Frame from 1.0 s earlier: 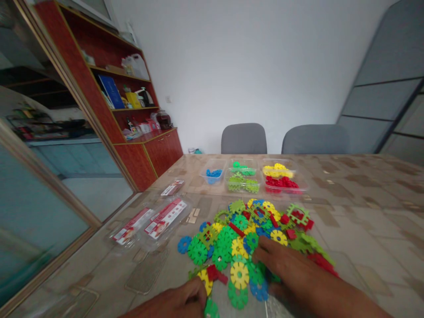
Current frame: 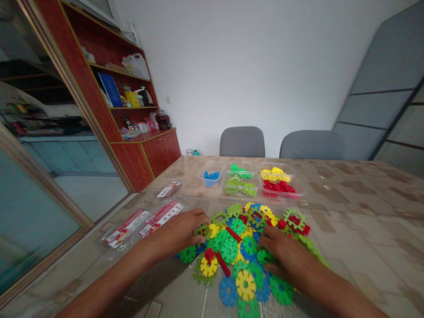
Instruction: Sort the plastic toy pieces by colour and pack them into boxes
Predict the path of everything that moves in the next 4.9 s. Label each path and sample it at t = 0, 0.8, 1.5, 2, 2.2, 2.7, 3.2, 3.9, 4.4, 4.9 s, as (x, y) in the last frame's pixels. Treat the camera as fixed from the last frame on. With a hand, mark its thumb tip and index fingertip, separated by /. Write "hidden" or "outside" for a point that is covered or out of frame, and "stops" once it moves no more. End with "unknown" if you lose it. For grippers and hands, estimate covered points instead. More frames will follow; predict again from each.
bunch of green gear discs: (225, 245) (228, 254) (223, 246) (226, 264) outside outside outside (231, 311) (228, 311) (234, 308)
bunch of green gear discs: (265, 257) (267, 260) (285, 301) (284, 304) (285, 309) (285, 313) outside outside (257, 312) (254, 305)
left hand: (202, 242)/(211, 230) (228, 261)/(230, 251) (217, 254)/(224, 240) (222, 279)/(228, 268) outside outside outside outside/(239, 309) outside/(233, 312) outside/(236, 307)
right hand: (271, 268)/(261, 255) (282, 267)/(265, 247) (301, 302)/(277, 283) (302, 304)/(275, 281) (303, 307)/(276, 284) outside/(272, 286) (293, 317)/(267, 292) (299, 309)/(273, 297) outside/(248, 304) outside/(251, 295)

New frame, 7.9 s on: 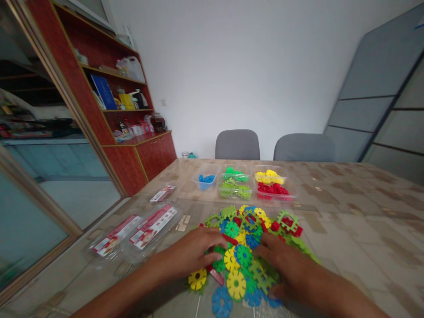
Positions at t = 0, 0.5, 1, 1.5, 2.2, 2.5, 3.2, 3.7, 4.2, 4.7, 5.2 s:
bunch of olive green pieces: (264, 276) (291, 277) (283, 278) (276, 252) (286, 230) (267, 203) (243, 188) (240, 188) hidden hidden hidden
olive green gear pieces: (229, 213) (229, 213) (229, 213) (229, 211) (255, 221) (238, 183) (231, 188) (233, 188) hidden hidden hidden
bunch of yellow gear discs: hidden hidden hidden hidden hidden hidden hidden hidden (197, 277) (210, 278) (209, 281)
left hand: (222, 260)/(233, 253) (222, 256)/(230, 252) (218, 226)/(222, 220) (231, 221)/(233, 206) (253, 231)/(261, 211) (236, 192)/(241, 176) (232, 186)/(229, 186) (228, 187)/(229, 190) (184, 279)/(205, 233) (212, 270)/(228, 246) (218, 272)/(229, 247)
right hand: (282, 296)/(255, 257) (312, 287)/(273, 254) (300, 300)/(268, 254) (284, 269)/(268, 230) (290, 242)/(277, 220) (269, 211)/(263, 196) (249, 187)/(247, 185) (254, 191)/(249, 191) (314, 249)/(297, 233) (277, 245)/(264, 240) (253, 273)/(248, 271)

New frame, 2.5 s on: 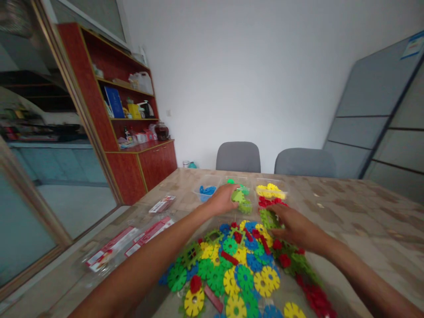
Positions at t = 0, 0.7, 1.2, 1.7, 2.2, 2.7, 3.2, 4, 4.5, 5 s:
bunch of olive green pieces: (269, 219) (245, 202) (242, 202) hidden hidden hidden hidden hidden hidden hidden
bunch of yellow gear discs: (293, 312) (293, 312) (293, 312) (293, 312) (293, 312) hidden hidden outside outside outside
bunch of yellow gear discs: hidden hidden hidden (194, 301) (208, 304) (207, 307) stops
left hand: (237, 206)/(242, 190) (233, 199)/(230, 199) (229, 201)/(230, 204) (180, 303)/(204, 249) (211, 293)/(228, 266) (217, 296)/(230, 267) (224, 310)/(235, 276) outside/(238, 295) (207, 299)/(213, 275) (200, 306)/(208, 290)
right hand: (271, 229)/(264, 212) (251, 201)/(248, 199) (255, 206)/(250, 206) (320, 273)/(301, 254) (279, 267)/(266, 260) (254, 300)/(249, 297) (256, 317)/(238, 271) outside/(278, 309) outside outside

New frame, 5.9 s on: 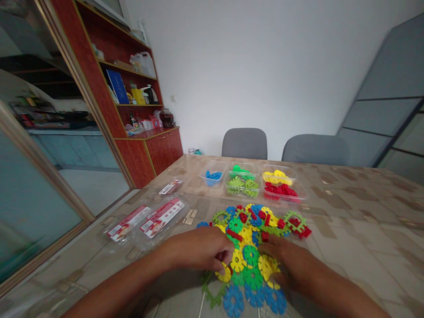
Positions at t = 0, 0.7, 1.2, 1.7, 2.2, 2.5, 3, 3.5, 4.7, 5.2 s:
bunch of yellow gear discs: (269, 268) (283, 288) (273, 268) (277, 278) (256, 259) (268, 222) (275, 177) (277, 177) hidden hidden
bunch of yellow gear discs: (223, 272) (234, 262) (234, 264) (238, 264) (251, 257) hidden hidden hidden hidden hidden
bunch of red toy pieces: hidden hidden hidden hidden hidden hidden hidden hidden (302, 269) (312, 278)
red toothed square frame: hidden hidden hidden hidden hidden (308, 279) (308, 279) (308, 279) (313, 286) (315, 290)
left hand: (222, 275)/(223, 268) (230, 268)/(236, 257) (235, 273)/(237, 255) (239, 272)/(235, 258) (255, 263)/(242, 248) (242, 235)/(242, 234) (234, 229)/(235, 228) (211, 239)/(218, 224) (245, 259)/(251, 256) (234, 282)/(240, 272)
right hand: (278, 277)/(257, 252) (289, 279)/(281, 280) (275, 266)/(256, 256) (287, 280)/(276, 272) (259, 262)/(260, 254) (267, 221)/(267, 217) (280, 168)/(281, 172) (306, 222)/(300, 218) (316, 277)/(285, 225) (328, 287)/(288, 236)

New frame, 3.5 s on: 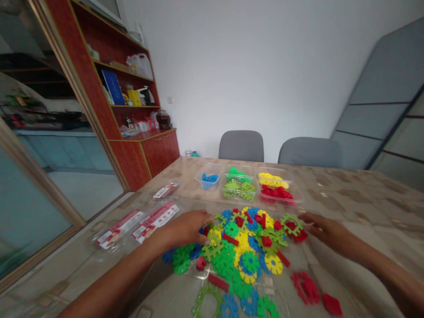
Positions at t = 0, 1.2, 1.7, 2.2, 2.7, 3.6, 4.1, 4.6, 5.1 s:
bunch of red toy pieces: hidden (300, 274) (310, 284) (301, 272) (288, 278) (302, 274) (304, 274) (307, 275) (310, 276)
red stick pieces: (218, 283) (218, 283) (221, 286) (229, 287) (232, 286) (238, 284) (282, 296) outside (291, 248)
red toothed square frame: (305, 287) (310, 293) (312, 297) hidden hidden hidden hidden hidden hidden
left hand: (207, 245)/(214, 228) (240, 265)/(247, 262) (230, 291)/(235, 280) (230, 293)/(234, 288) (248, 271)/(254, 272) (233, 291)/(236, 286) (280, 305)/(282, 299) outside/(309, 302) unknown
right hand: (302, 226)/(296, 221) (313, 283)/(282, 229) (324, 294)/(284, 241) (294, 279)/(270, 239) (290, 294)/(264, 249) (311, 291)/(297, 277) unknown

